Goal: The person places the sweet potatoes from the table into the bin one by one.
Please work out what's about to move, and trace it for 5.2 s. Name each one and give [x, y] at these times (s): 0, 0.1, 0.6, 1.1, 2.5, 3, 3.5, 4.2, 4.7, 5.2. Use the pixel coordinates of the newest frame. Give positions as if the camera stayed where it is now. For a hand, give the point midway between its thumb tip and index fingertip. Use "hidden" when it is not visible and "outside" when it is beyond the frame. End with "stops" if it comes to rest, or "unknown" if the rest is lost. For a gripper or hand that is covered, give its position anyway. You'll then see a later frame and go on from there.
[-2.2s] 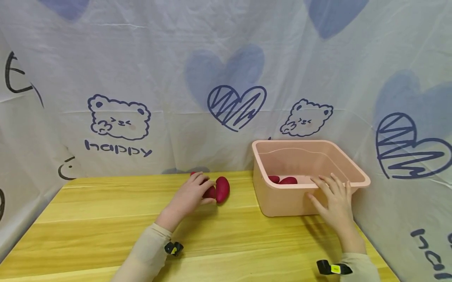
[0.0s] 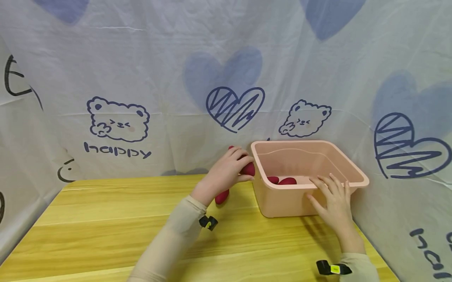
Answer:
purple-red sweet potato: [242, 162] [244, 161] [257, 157] [269, 158] [282, 163] [281, 165] [281, 166] hidden hidden hidden
left hand: [251, 168] [254, 166] [266, 163] [276, 163] [289, 168] [288, 170] [288, 170] [288, 170] [285, 167] [281, 164]

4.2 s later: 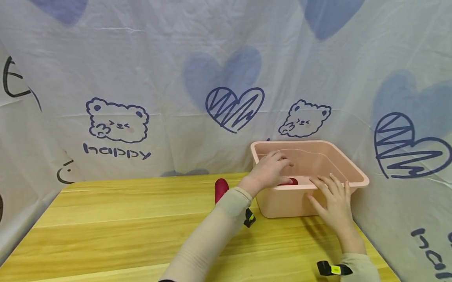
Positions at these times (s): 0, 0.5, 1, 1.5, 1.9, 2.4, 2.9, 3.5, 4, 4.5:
left hand: [288, 171] [285, 168] [281, 164] [272, 163] [262, 164] [252, 168] [245, 175] [238, 181] [233, 186] [229, 185]

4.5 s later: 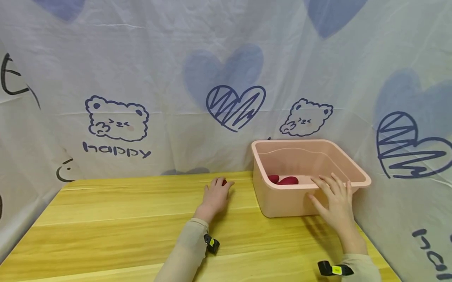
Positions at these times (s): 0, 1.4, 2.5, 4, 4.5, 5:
purple-red sweet potato: [221, 189] [215, 187] [219, 175] [241, 151] [252, 149] [266, 151]
left hand: [230, 184] [227, 183] [231, 173] [252, 152] [263, 152] [276, 154]

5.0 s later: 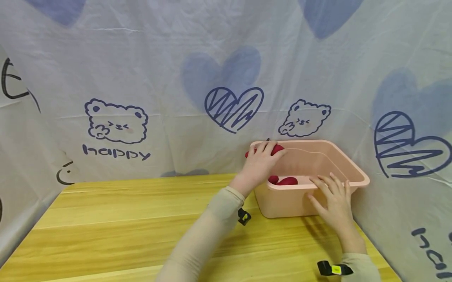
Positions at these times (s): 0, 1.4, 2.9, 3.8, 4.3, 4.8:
purple-red sweet potato: [265, 152] [279, 160] [284, 175] stops
left hand: [275, 155] [290, 163] [288, 162] [287, 161] [283, 161] [274, 161]

